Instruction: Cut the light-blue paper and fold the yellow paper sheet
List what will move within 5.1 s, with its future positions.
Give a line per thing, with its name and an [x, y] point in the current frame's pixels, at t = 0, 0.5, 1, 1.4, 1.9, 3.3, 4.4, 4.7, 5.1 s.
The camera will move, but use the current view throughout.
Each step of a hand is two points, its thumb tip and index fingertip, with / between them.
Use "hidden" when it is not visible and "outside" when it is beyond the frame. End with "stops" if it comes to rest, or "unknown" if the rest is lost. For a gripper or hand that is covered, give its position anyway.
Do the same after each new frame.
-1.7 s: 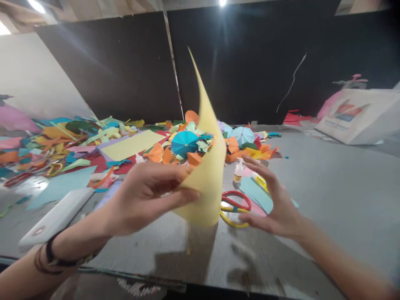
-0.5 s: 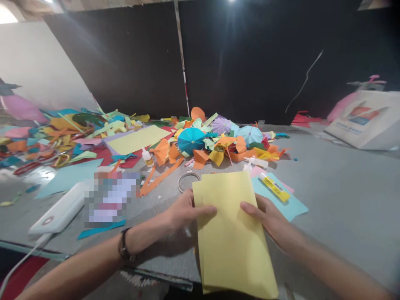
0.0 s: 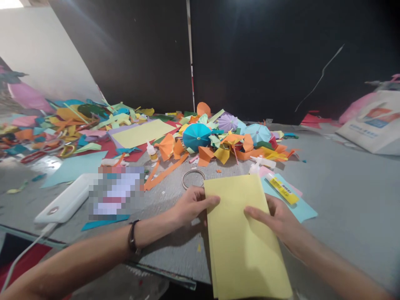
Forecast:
yellow paper sheet: [244, 235] [244, 235] [247, 237] [247, 237] [247, 236] [248, 237] [226, 229] [227, 223] [225, 218]
left hand: [222, 199]/[220, 210] [222, 198]/[217, 214] [222, 199]/[215, 221] [222, 199]/[216, 221] [223, 199]/[216, 221] [221, 198]/[216, 220] [210, 186]/[201, 201] [209, 183]/[200, 199] [206, 179]/[198, 195]
right hand: [243, 206]/[241, 202] [244, 206]/[241, 202] [246, 202]/[242, 206] [247, 203]/[243, 207] [248, 203]/[243, 207] [250, 201]/[244, 207] [250, 206]/[250, 226] [248, 210]/[248, 230] [248, 213]/[252, 238]

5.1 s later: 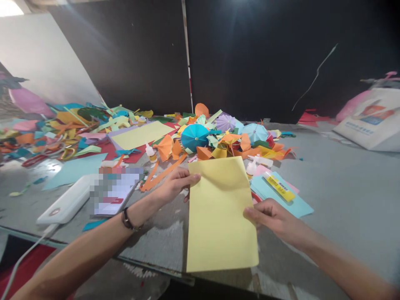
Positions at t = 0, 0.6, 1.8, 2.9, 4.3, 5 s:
yellow paper sheet: [221, 214] [218, 198] [230, 241] [229, 221] [229, 180] [228, 215]
left hand: [203, 177]/[195, 193] [195, 168]/[190, 183] [215, 199]/[205, 220] [207, 181]/[201, 201] [209, 185]/[214, 182] [214, 198]/[216, 189]
right hand: [243, 209]/[248, 234] [245, 216]/[244, 240] [255, 189]/[251, 205] [246, 197]/[251, 218] [248, 195]/[238, 198] [247, 199]/[242, 205]

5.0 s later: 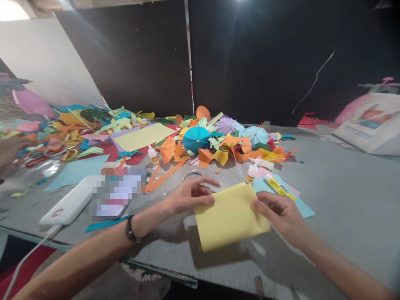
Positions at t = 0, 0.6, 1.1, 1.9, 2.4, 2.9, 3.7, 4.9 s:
yellow paper sheet: [231, 217] [230, 238] [248, 246] [250, 244] [248, 243] stops
left hand: [217, 200]/[218, 191] [228, 212]/[231, 214] [229, 219]/[221, 234] [227, 217]/[219, 240] [230, 218]/[218, 244] [227, 211]/[217, 236] [222, 210]/[216, 230] [222, 210]/[218, 221]
right hand: [249, 201]/[245, 207] [243, 206]/[240, 209] [243, 207]/[245, 213] [246, 205]/[241, 215] [244, 206]/[240, 218] [244, 208]/[240, 217] [251, 200]/[243, 215] [246, 208]/[238, 217]

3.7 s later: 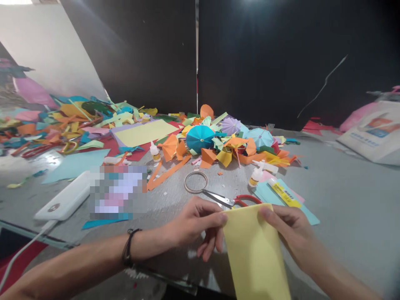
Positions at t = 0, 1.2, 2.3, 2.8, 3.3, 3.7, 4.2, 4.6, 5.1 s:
yellow paper sheet: [256, 252] [254, 250] [258, 254] [258, 251] [254, 245] [250, 239] [248, 226] [246, 221] [237, 251]
left hand: [228, 216]/[221, 237] [228, 215]/[222, 227] [228, 223]/[218, 233] [223, 219]/[215, 232] [221, 210]/[210, 228] [219, 205]/[209, 221] [215, 198]/[207, 211] [213, 196]/[203, 207] [229, 213]/[228, 218]
right hand: [259, 207]/[249, 221] [253, 214]/[243, 222] [252, 211]/[247, 223] [250, 208]/[243, 218] [253, 208]/[248, 221] [253, 209]/[248, 222] [257, 208]/[250, 218] [258, 207]/[256, 220] [246, 226]/[250, 244]

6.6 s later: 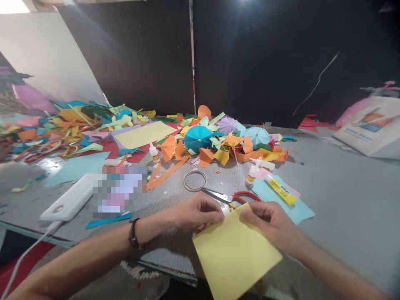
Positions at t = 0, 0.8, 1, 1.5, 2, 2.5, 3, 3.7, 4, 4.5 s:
yellow paper sheet: [236, 253] [256, 230] [264, 206] [253, 223] [256, 215] [246, 203] [243, 198] [240, 248] [243, 235] [235, 238]
left hand: [228, 219]/[219, 229] [217, 214]/[210, 219] [218, 198]/[210, 207] [223, 204]/[212, 219] [220, 199]/[210, 211] [224, 208]/[213, 225] [224, 213]/[214, 228] [222, 248]/[203, 250] [224, 206]/[213, 211] [224, 200]/[214, 204]
right hand: [239, 211]/[238, 224] [258, 193]/[254, 203] [269, 181]/[265, 189] unknown

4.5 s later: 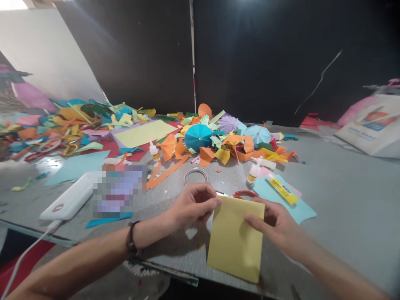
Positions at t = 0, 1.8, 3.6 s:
yellow paper sheet: [236, 238] [241, 251] [244, 210]
left hand: [225, 200]/[214, 204] [220, 189]/[211, 203] [221, 192]/[212, 204]
right hand: [243, 213]/[238, 212] [245, 205]/[239, 223] [248, 195]/[246, 184]

